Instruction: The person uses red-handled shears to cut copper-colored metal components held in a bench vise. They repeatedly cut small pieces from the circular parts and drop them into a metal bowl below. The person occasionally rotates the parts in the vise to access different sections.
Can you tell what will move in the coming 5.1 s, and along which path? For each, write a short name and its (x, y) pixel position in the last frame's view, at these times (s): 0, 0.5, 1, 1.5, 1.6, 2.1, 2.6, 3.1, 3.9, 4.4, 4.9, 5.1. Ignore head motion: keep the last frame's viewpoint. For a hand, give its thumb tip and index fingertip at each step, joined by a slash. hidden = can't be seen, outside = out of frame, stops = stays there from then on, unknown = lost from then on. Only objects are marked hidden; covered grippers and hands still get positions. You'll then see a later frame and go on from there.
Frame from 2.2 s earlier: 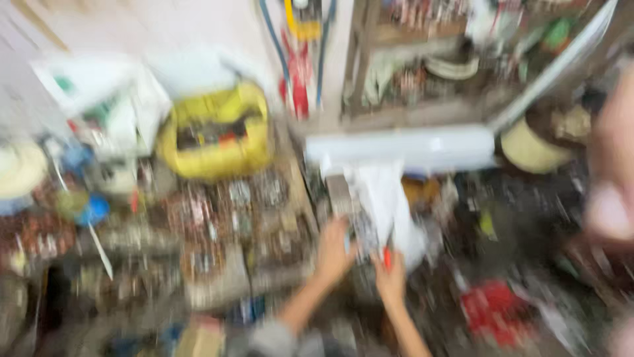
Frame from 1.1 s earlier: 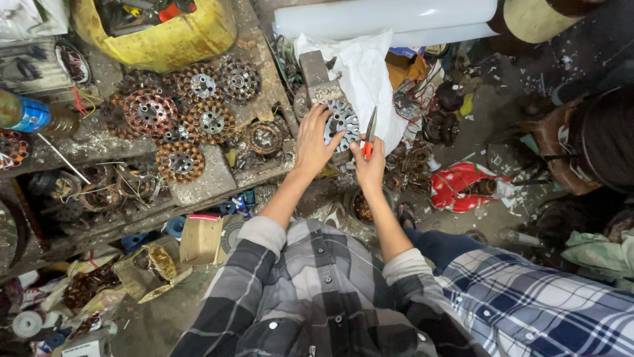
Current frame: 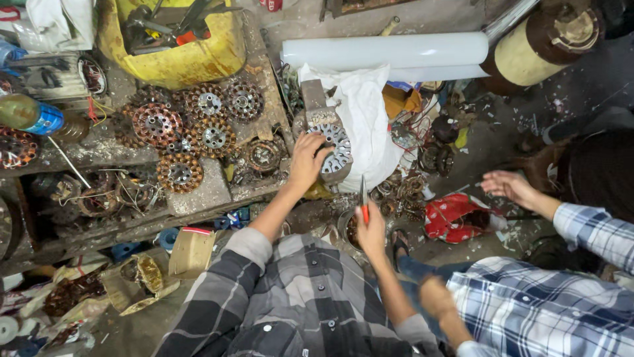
red-handled shears: (365, 206) (356, 188) (326, 177) (322, 174) (322, 174) (350, 199) (362, 215) (360, 209) (382, 212) (385, 214) (369, 200) (372, 205)
bare silver slotted stator disc: (329, 148) (327, 147) (302, 139) (299, 136) (299, 137) (328, 148) (335, 143) (333, 142) (332, 141) (254, 217) (174, 197) (156, 185)
left hand: (331, 149)/(325, 140) (329, 148)/(322, 139) (300, 142)/(295, 138) (298, 138)/(291, 135) (299, 138)/(290, 134) (331, 149)/(323, 142) (339, 144)/(335, 134) (337, 142)/(332, 133) (333, 143)/(326, 134) (256, 214)/(251, 215) (185, 204)/(183, 208) (154, 185)/(152, 186)
right hand: (359, 208)/(365, 201) (356, 192)/(360, 181) (330, 187)/(330, 174) (327, 185)/(328, 170) (327, 186)/(328, 170) (348, 202)/(354, 191) (355, 216)/(360, 213) (354, 211)/(358, 208) (375, 215)/(374, 211) (377, 218)/(379, 219) (361, 204)/(368, 209) (363, 210)/(367, 210)

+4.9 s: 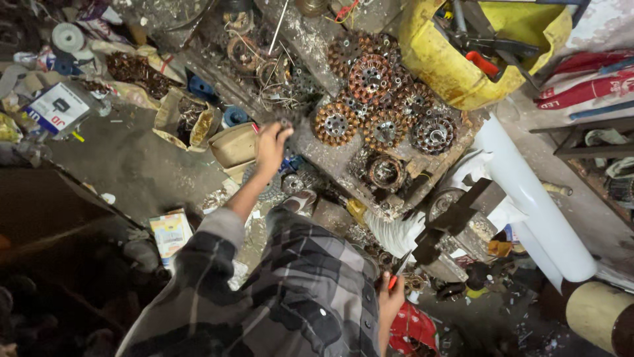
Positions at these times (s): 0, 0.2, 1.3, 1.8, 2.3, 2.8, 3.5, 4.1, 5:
red-handled shears: (395, 278) (396, 286) (405, 292) (378, 285) (343, 283) (341, 276) (373, 263) (376, 224) (370, 269)
bare silver slotted stator disc: (290, 115) (291, 94) hidden (149, 5) hidden hidden hidden hidden hidden
copper-wound stator disc: (336, 124) (336, 124) (336, 124) (336, 124) (332, 115) (338, 146) (390, 243) (392, 231) (421, 227)
left hand: (291, 129)/(285, 128) (292, 93)/(287, 90) unknown
right hand: (387, 273)/(386, 280) (387, 282)/(388, 284) (394, 287)/(394, 293) (371, 281)/(371, 282) (339, 277)/(343, 279) (339, 271)/(343, 270) (381, 251)/(380, 249) (360, 211)/(380, 217) (367, 255)/(369, 260)

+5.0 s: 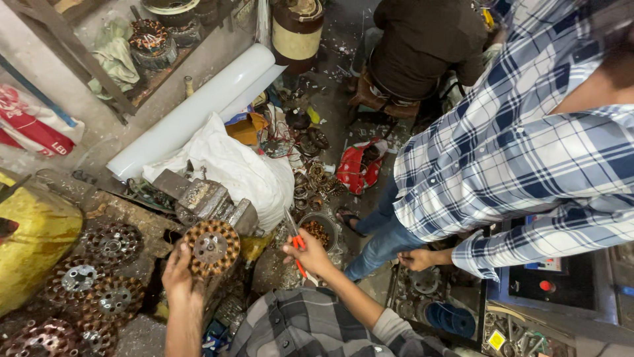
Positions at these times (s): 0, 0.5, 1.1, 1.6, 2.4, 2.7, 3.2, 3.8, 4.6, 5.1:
red-handled shears: (297, 241) (308, 240) (304, 242) (300, 241) (301, 246) (299, 245) (296, 247) (315, 255) (339, 266) (313, 249)
copper-wound stator disc: (210, 248) (214, 230) (218, 221) (216, 222) (220, 218) (219, 221) (225, 214) (225, 216) (236, 214) (233, 219)
left hand: (185, 244)/(184, 239) (189, 223)/(188, 223) (193, 217)/(190, 215) (193, 216)/(191, 221) (202, 212)/(193, 215) (206, 209)/(190, 215) (209, 204)/(199, 212) (216, 198)/(193, 203) (240, 191)/(225, 190) (234, 193)/(225, 193)
right hand: (284, 248)/(289, 243) (297, 246)/(301, 241) (293, 250)/(297, 244) (289, 249)/(293, 243) (291, 253)/(293, 248) (288, 252)/(291, 247) (286, 253)/(288, 249) (301, 274)/(276, 260) (340, 271)/(341, 264) (311, 254)/(312, 250)

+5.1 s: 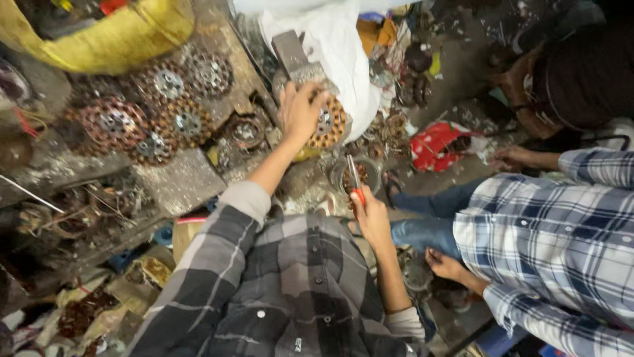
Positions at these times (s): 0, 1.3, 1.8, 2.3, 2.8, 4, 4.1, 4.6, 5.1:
red-handled shears: (358, 191) (331, 160) (325, 166) (337, 203) (368, 249) (338, 171) (329, 167) (344, 184) (367, 247)
copper-wound stator disc: (322, 121) (309, 126) (308, 121) (294, 116) (298, 116) (319, 121) (317, 121) (305, 119) (300, 117)
left hand: (327, 95)/(319, 88) (314, 99)/(305, 95) (311, 96)/(305, 93) (300, 90)/(288, 84) (292, 87)/(277, 85) (324, 92)/(317, 90) (323, 92)/(315, 90) (311, 90)/(303, 86) (294, 85)/(282, 85)
right hand: (354, 195)/(356, 191) (339, 172)/(337, 168) (320, 166)/(318, 170) (336, 202)/(338, 192) (363, 241)/(363, 241) (330, 173)/(326, 176) (325, 171)/(321, 173) (343, 185)/(344, 176) (361, 237)/(359, 238)

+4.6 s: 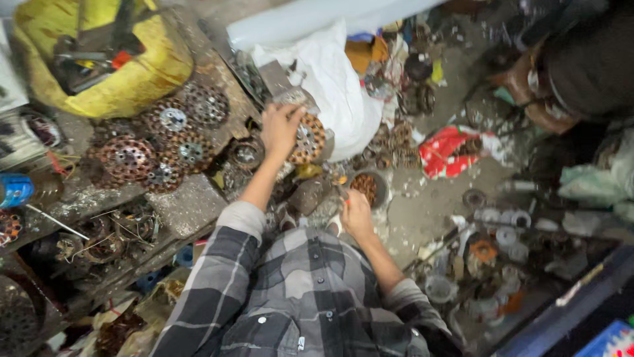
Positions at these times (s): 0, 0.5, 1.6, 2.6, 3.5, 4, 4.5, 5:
red-handled shears: (345, 196) (378, 259) (325, 177) (343, 180) (326, 177) (319, 173) (331, 181) (383, 241)
left hand: (303, 111)/(296, 108) (287, 108)/(278, 108) (306, 109)/(301, 109) (305, 110)/(301, 105) (306, 106)/(302, 104) (299, 108)/(296, 105) (299, 108)/(295, 106) (288, 109)/(284, 109)
right hand: (343, 197)/(344, 189) (371, 249)/(370, 251) (321, 177)/(322, 180) (342, 186)/(348, 182) (324, 179)/(326, 180) (311, 172)/(312, 177) (336, 187)/(332, 177) (373, 236)/(373, 237)

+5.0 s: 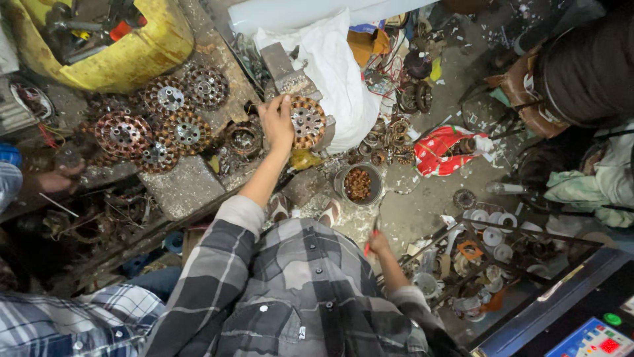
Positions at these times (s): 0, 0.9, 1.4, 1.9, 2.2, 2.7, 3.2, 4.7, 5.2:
red-handled shears: (374, 234) (329, 165) (326, 162) (329, 166) (327, 169) (323, 169) (325, 164) (340, 200) (358, 226)
left hand: (288, 96)/(284, 96) (303, 100)/(299, 99) (299, 101)/(296, 99) (301, 98)/(298, 96) (300, 101)/(298, 99) (300, 99)/(298, 97) (300, 99)/(296, 98) (289, 102)/(284, 102) (279, 100)/(277, 101)
right hand: (365, 228)/(365, 230) (333, 172)/(337, 170) (327, 170)/(333, 171) (324, 168)/(328, 171) (323, 169)/(321, 176) (318, 169)/(319, 174) (324, 163)/(329, 156) (345, 200)/(347, 190) (354, 216)/(354, 219)

